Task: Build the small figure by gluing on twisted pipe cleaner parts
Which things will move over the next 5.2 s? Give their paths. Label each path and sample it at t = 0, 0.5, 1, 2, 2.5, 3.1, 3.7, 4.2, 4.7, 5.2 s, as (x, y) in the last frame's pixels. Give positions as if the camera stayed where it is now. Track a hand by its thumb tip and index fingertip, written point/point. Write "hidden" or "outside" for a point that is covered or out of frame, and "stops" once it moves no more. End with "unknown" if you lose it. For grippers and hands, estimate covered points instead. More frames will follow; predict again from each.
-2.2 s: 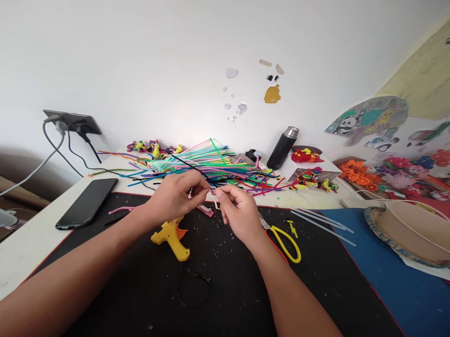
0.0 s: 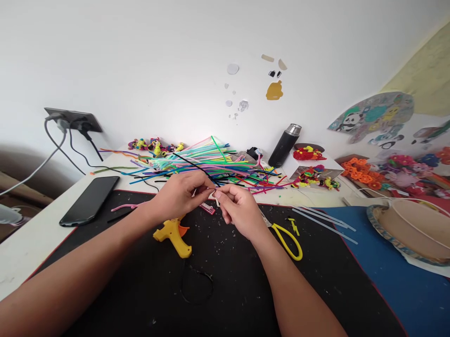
tiny pipe cleaner piece: (214, 190) (216, 190) (215, 192) hidden hidden hidden hidden hidden hidden (204, 200)
left hand: (210, 189)/(210, 193) (211, 189)/(214, 191) (210, 189)/(212, 193) (213, 192)/(215, 194) (219, 210)/(225, 211) (224, 210)/(226, 213) (204, 200)/(202, 203) (200, 201)/(196, 203) (202, 201)/(197, 204) (205, 205)/(200, 208)
right hand: (215, 191)/(214, 197) (215, 192)/(214, 198) (215, 193)/(214, 199) (231, 181)/(231, 188) (232, 180)/(233, 187) (231, 180)/(231, 188) (229, 194)/(228, 199) (226, 208)/(226, 213) (225, 200)/(224, 204) (209, 201)/(209, 203)

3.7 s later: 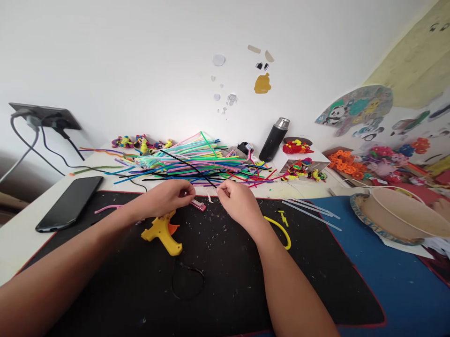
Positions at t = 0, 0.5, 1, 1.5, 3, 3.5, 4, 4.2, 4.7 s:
left hand: (193, 197)/(192, 200) (188, 198)/(185, 201) (190, 198)/(186, 202) (194, 202)/(189, 206) (191, 209)/(187, 212) (120, 221)/(113, 233) (128, 224)/(124, 233) (130, 222)/(126, 231) (132, 221)/(130, 229)
right hand: (219, 190)/(218, 194) (217, 204)/(217, 208) (216, 196)/(214, 200) (198, 198)/(198, 200) (192, 202)/(194, 209) (188, 207)/(191, 214) (183, 224)/(184, 231) stops

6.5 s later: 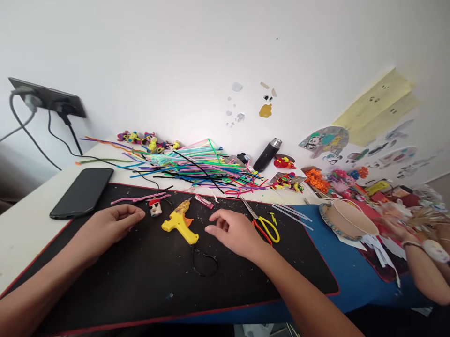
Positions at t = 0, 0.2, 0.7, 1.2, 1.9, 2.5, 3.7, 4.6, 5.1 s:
yellow hot glue gun: (179, 221) (178, 221) (179, 219) (205, 201) (202, 190) (203, 195) stops
tiny pipe cleaner piece: hidden hidden hidden (150, 194) (169, 187) stops
right hand: (208, 227)/(211, 223) (182, 239)/(194, 218) (181, 232)/(186, 221) (208, 203)/(197, 210) (200, 189)/(192, 204) (197, 194)/(192, 214) (195, 196)/(192, 216) stops

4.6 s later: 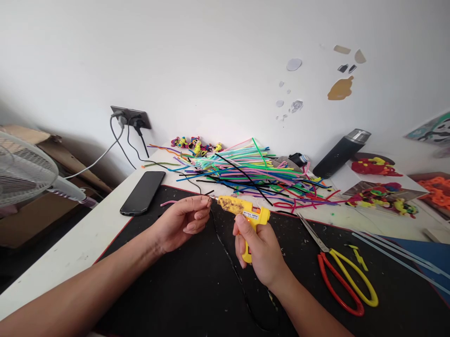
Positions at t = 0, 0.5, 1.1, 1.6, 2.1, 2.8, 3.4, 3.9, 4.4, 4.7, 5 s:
yellow hot glue gun: (246, 212) (245, 212) (245, 212) (245, 212) (246, 209) (241, 220) (214, 234) stops
small figure head with red cap: (197, 215) (197, 215) (197, 215) (197, 215) (197, 215) (197, 215) (197, 215) (196, 215) (198, 206) (208, 207) (211, 209)
tiny pipe cleaner piece: (212, 198) (211, 199) (210, 199) (210, 199) (204, 200) hidden hidden hidden hidden hidden (201, 213)
left hand: (212, 202)/(202, 210) (212, 203)/(200, 212) (210, 200)/(198, 211) (211, 201)/(198, 212) (205, 203)/(191, 215) (181, 225)/(174, 231) (182, 219)/(178, 231) (182, 211)/(178, 227) (185, 208)/(182, 222) (196, 209)/(192, 221) (202, 213)/(197, 222)
right hand: (236, 213)/(234, 237) (236, 213)/(233, 237) (236, 213)/(233, 235) (235, 213)/(232, 236) (237, 209)/(231, 228) (235, 227)/(240, 223) (215, 219)/(215, 212) (200, 223)/(199, 205) (198, 213)/(203, 198) (209, 214)/(214, 199) (210, 215)/(216, 202)

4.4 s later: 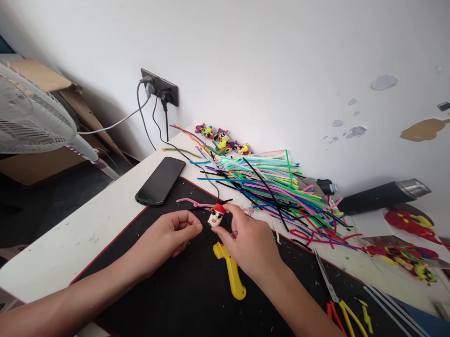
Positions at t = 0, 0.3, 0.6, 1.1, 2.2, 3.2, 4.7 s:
small figure head with red cap: (217, 216) (228, 221) (231, 225) (231, 225) (230, 227) (231, 227) (232, 231)
left hand: (209, 224)/(200, 233) (222, 230)/(211, 236) (226, 234)/(216, 239) (228, 234)/(218, 240) (227, 233)/(218, 240) (224, 229)/(215, 235) (225, 235)/(222, 235)
right hand: (217, 226)/(223, 208) (228, 230)/(234, 214) (229, 233)/(237, 218) (229, 235)/(235, 219) (228, 236)/(235, 220) (228, 237)/(236, 221) (226, 241)/(233, 223)

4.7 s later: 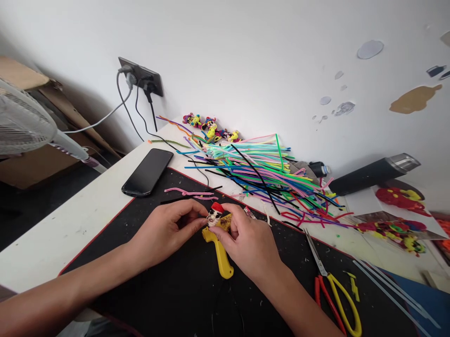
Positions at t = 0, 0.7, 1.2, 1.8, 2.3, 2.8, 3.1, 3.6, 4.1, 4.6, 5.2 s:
yellow hot glue gun: (219, 242) (219, 242) (219, 242) (219, 242) (219, 242) (219, 242) (219, 242) (216, 235) (223, 243) (225, 246) (228, 251)
small figure head with red cap: (216, 214) (216, 215) (216, 215) (216, 217) (206, 208) (205, 206) (205, 206) (205, 206) (205, 206) hidden hidden
left hand: (209, 218)/(207, 219) (207, 219)/(206, 214) (209, 226)/(221, 198) (210, 225)/(226, 202) (206, 214)/(214, 192) (200, 217)/(210, 194) (193, 204)/(199, 188) (196, 215)/(209, 210) (194, 213)/(210, 211) (225, 229)/(241, 228) (279, 226)/(273, 231)
right hand: (213, 225)/(221, 208) (214, 224)/(222, 208) (216, 224)/(220, 206) (214, 227)/(219, 205) (236, 237)/(231, 228) (240, 239)/(235, 235) (234, 248)/(231, 242) (207, 262)/(221, 252) (225, 267)/(227, 278) (226, 271)/(230, 277) (238, 293)/(237, 295)

